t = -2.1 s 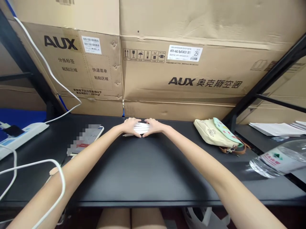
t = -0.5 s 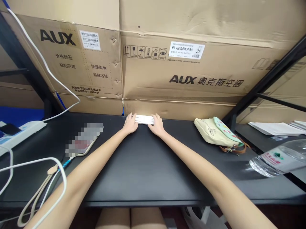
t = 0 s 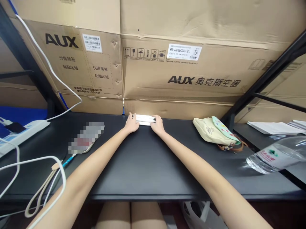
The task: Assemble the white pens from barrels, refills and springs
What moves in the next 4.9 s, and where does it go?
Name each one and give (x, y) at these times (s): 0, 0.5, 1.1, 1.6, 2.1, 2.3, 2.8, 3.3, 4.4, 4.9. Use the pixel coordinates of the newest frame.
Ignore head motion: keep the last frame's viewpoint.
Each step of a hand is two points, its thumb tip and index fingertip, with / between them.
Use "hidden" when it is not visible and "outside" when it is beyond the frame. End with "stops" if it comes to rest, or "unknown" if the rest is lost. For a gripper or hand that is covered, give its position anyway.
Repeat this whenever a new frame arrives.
white pen barrel: hidden hidden (141, 130) (144, 138) (142, 141) (141, 141) (141, 143) (142, 143) (136, 142) (136, 141)
white pen tip section: hidden hidden hidden (154, 137) (155, 138) (155, 137) (153, 140) (153, 141) (157, 129) (157, 129)
left hand: (138, 123)/(135, 114) (135, 127)/(136, 119) (144, 132)/(145, 131) (155, 138)/(149, 144) (154, 141)/(146, 147) (154, 142)/(148, 147) (153, 144)/(148, 148) (152, 145)/(147, 150) (147, 138)/(150, 132) (146, 135)/(150, 130)
right hand: (152, 124)/(150, 118) (149, 127)/(149, 125) (148, 129)/(150, 131) (150, 129)/(161, 138) (150, 139)/(153, 141) (151, 135)/(154, 142) (150, 138)/(152, 140) (151, 141)/(152, 141) (157, 128)/(159, 127) (157, 127)/(158, 128)

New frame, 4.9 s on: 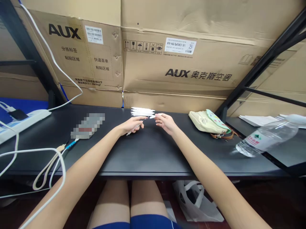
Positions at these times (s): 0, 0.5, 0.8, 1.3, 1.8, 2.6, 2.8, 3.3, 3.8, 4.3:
white pen barrel: (134, 128) (136, 127) (136, 127) (136, 127) (135, 126) (138, 128) (141, 128) (138, 124) (136, 123) (125, 117)
white pen tip section: (154, 116) (150, 120) (150, 121) (150, 121) (152, 119) (154, 126) stops
thin pen refill: (145, 119) (144, 117) (144, 117) (143, 117) (143, 118) (147, 127) (151, 127) (150, 121) (149, 121) (145, 118)
left hand: (144, 122)/(148, 119) (148, 123)/(146, 125) (148, 124)/(146, 126) (148, 124)/(146, 125) (145, 125)/(145, 125) (147, 131)/(147, 132) (152, 131)/(152, 132) (145, 125)/(148, 123) (144, 124)/(149, 122) (131, 115)/(135, 111)
right hand: (154, 115)/(156, 116) (149, 119)/(150, 121) (149, 120)/(150, 121) (149, 120)/(150, 121) (152, 120)/(154, 120) (155, 129)/(157, 126) (155, 129)/(156, 126) (156, 127)/(155, 122) (151, 122)/(154, 121) (152, 120)/(153, 120)

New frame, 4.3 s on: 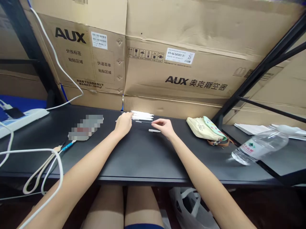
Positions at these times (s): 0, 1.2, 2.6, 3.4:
white pen barrel: (124, 120) (132, 130) hidden hidden
white pen tip section: (154, 130) (154, 131) hidden (144, 126)
thin pen refill: (144, 122) (145, 133) hidden hidden
left hand: (130, 118)/(135, 115) (141, 132)/(139, 132) (149, 128)/(149, 116) (139, 121)/(143, 123)
right hand: (151, 124)/(152, 125) (152, 133)/(151, 135) (143, 125)/(144, 125) (146, 126)/(144, 123)

